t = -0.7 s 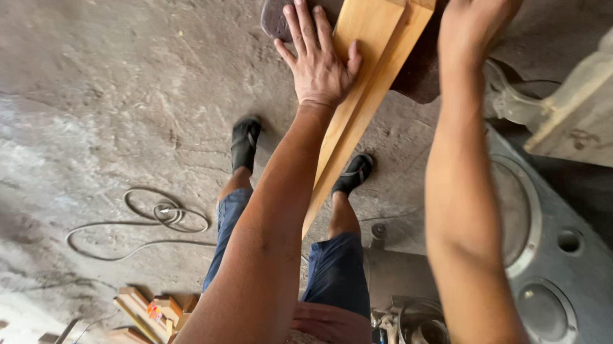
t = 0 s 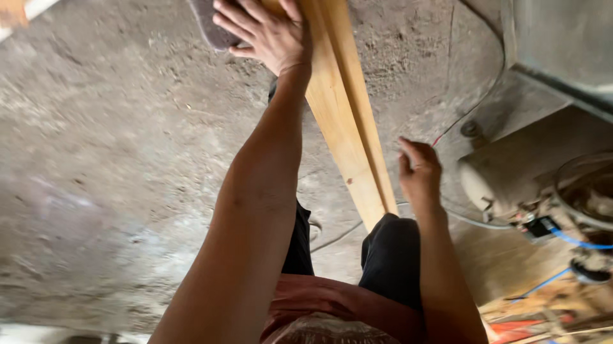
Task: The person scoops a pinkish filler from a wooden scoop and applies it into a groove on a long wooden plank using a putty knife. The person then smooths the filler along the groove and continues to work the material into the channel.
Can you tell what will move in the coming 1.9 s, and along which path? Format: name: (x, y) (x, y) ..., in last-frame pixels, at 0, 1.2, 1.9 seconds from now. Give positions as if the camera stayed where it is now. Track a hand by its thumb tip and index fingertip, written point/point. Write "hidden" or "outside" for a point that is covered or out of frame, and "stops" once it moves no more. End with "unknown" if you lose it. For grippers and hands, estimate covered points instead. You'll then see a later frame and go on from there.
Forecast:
left hand: outside (436, 282)/(433, 279) (403, 308)/(405, 305)
right hand: (400, 155)/(401, 142) (368, 312)/(368, 312) outside

